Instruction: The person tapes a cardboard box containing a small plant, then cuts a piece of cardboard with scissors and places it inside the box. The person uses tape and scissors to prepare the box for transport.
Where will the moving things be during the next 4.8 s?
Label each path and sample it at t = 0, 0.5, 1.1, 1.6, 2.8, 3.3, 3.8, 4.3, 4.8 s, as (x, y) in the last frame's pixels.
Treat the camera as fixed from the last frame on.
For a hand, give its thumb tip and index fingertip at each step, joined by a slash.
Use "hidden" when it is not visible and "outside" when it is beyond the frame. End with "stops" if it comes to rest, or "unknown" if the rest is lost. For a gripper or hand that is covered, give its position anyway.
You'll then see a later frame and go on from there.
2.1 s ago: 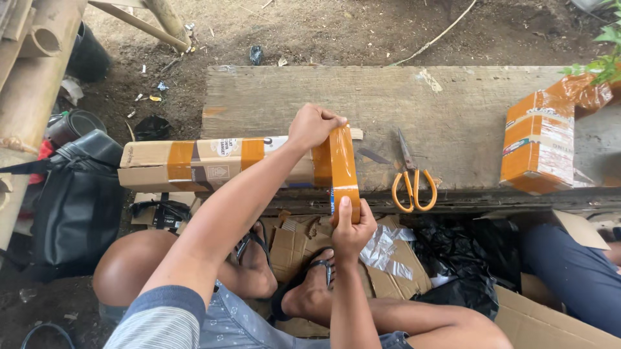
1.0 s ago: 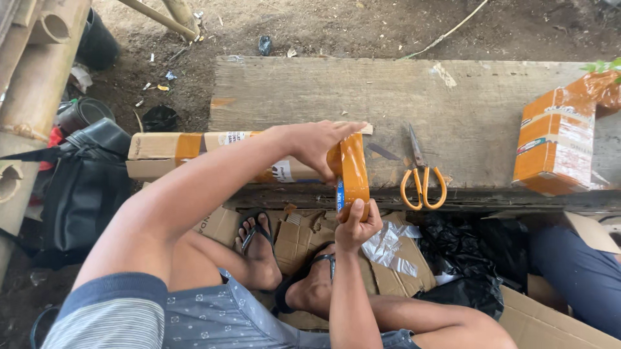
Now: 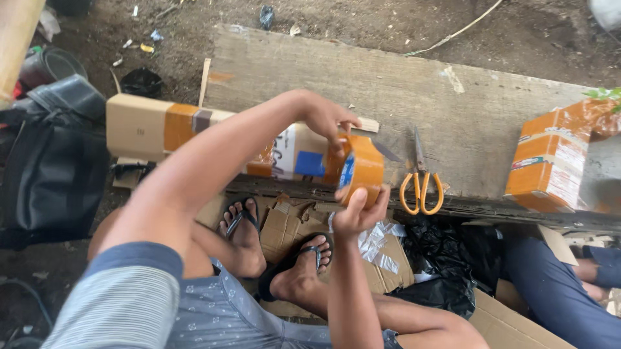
long taped cardboard box with plant: (238, 143) (241, 134) (229, 135) (243, 126) (233, 135) (240, 123) (240, 118) (248, 127) (252, 133)
roll of orange-brown packing tape: (361, 174) (365, 171) (346, 214) (358, 166) (353, 192) (362, 146) (353, 182) (334, 212) (332, 218)
left hand: (339, 163)/(360, 127) (328, 186)/(345, 119) (323, 195)/(335, 175) (336, 170)/(347, 122) (337, 171)/(372, 145) (330, 183)/(345, 112) (328, 174)/(342, 106) (337, 165)/(383, 166) (328, 223)/(339, 193)
right hand: (367, 187)/(365, 183) (393, 162)/(374, 166) (356, 217)/(355, 213) (357, 176)/(368, 165) (355, 199)/(359, 190) (370, 150)/(366, 140) (366, 176)/(355, 183) (350, 208)/(335, 206) (389, 172)/(390, 173)

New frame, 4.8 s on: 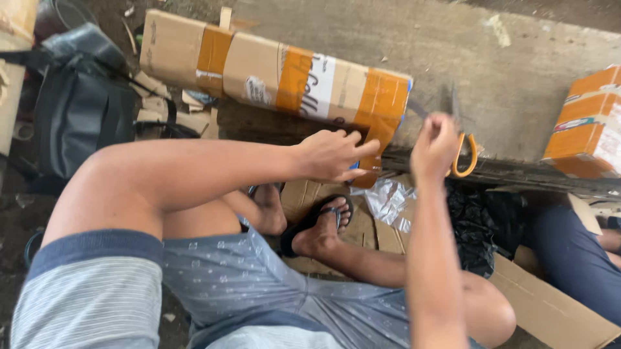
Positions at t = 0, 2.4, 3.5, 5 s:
long taped cardboard box with plant: (276, 78) (276, 78) (276, 78) (289, 74)
roll of orange-brown packing tape: (361, 171) hidden (363, 165) outside
small dark cutter blade: (417, 109) hidden (394, 138) hidden
left hand: (357, 175)/(370, 145) (346, 169)/(328, 153) (377, 164)/(373, 151) outside
right hand: (425, 123)/(425, 124) (363, 93)/(369, 88) (407, 144)/(410, 144) (371, 125)/(388, 69)

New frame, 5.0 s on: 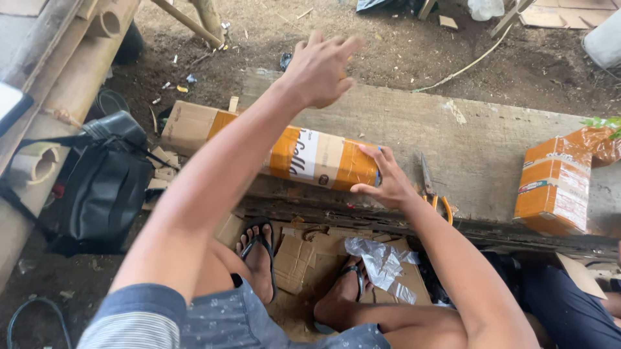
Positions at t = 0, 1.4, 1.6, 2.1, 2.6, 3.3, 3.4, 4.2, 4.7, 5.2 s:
long taped cardboard box with plant: (277, 150) (369, 86) (329, 104) (290, 87) (383, 157) (346, 241) (346, 237) (287, 267) (280, 262) (272, 256)
roll of orange-brown packing tape: (342, 74) (269, 105) stops
left hand: (346, 85)/(355, 44) (294, 94)/(321, 73) (310, 121)/(324, 83) (296, 110)/(257, 25) (327, 219)/(354, 101) (300, 301)/(321, 189) (296, 294)/(326, 189) (312, 278)/(303, 240) (322, 223)/(318, 222) (317, 221)/(316, 222)
right hand: (351, 192)/(361, 145) (387, 184)/(345, 164) (347, 221)/(330, 192) (325, 190)/(324, 160) (407, 219)/(418, 147) (365, 287)/(355, 214) (357, 283)/(348, 210) (422, 252)/(427, 257) (405, 293)/(429, 277) (403, 283)/(412, 287)

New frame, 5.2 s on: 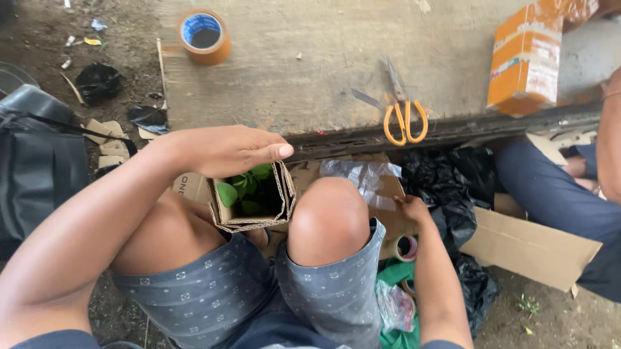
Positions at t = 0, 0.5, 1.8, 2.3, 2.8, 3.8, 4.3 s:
long taped cardboard box with plant: (252, 197) (253, 196) (267, 182) stops
flat folded piece of cardboard: (388, 204) (386, 194) outside outside outside outside outside
left hand: (289, 149)/(290, 152) (281, 140)/(278, 147) (233, 7)/outside (251, 26)/(245, 6) (232, 5)/outside (246, 22)/outside (224, 6)/outside
right hand: (389, 194)/(398, 196) (386, 198)/(390, 197) (293, 64)/(301, 37) (373, 49)/(381, 60) (406, 114)/(416, 114) (405, 103)/(424, 112) (402, 100)/(419, 113)

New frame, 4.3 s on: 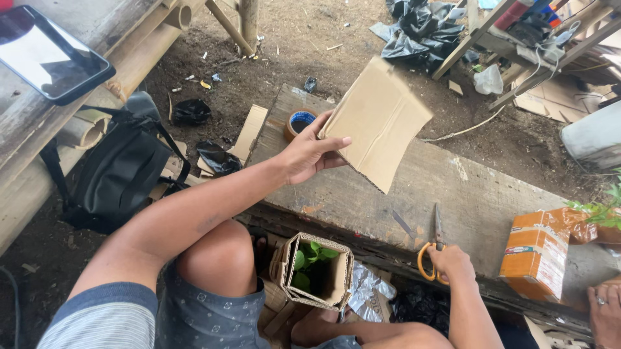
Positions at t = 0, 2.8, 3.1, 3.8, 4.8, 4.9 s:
flat folded piece of cardboard: (376, 122) (367, 128) (370, 137) (384, 172) (357, 212) (358, 214)
small dark cutter blade: (403, 224) hidden hidden hidden (411, 231) (416, 222)
left hand: (347, 138)/(343, 113) (331, 106)/(332, 111) (334, 109)/(334, 112) (349, 140)/(352, 145) (332, 185)/(349, 165) (323, 208)/(349, 185)

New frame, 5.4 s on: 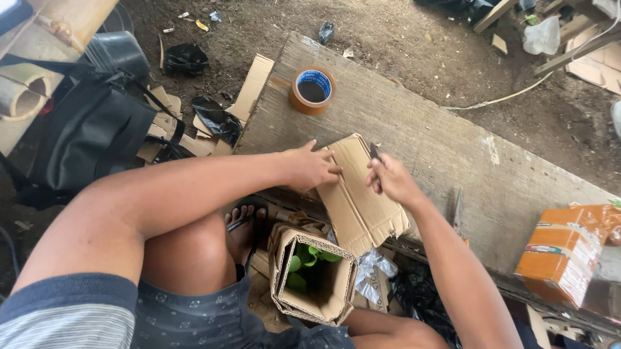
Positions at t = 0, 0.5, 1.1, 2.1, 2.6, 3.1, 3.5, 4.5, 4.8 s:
flat folded piece of cardboard: (359, 196) (361, 195) (361, 188) (359, 190) (360, 191) (358, 191) (355, 188) (364, 182) (374, 173)
small dark cutter blade: (375, 155) (419, 138) (394, 148) (368, 127) (375, 141) (376, 153) (381, 181) (433, 236) (424, 166)
left hand: (314, 189)/(338, 176) (358, 167)/(367, 147) (358, 147)/(367, 122) (353, 200)/(357, 141) (353, 202)/(358, 142) (353, 203)/(358, 144) (355, 203)/(359, 144) (359, 190)/(376, 145) (364, 184)/(384, 132)
right hand: (373, 158)/(368, 166) (415, 139)/(406, 146) (372, 159)/(387, 157) (370, 134)/(373, 140) (372, 147)/(376, 154) (375, 158)/(378, 163) (382, 188)/(386, 194) (413, 239)/(417, 244) (402, 169)/(412, 174)

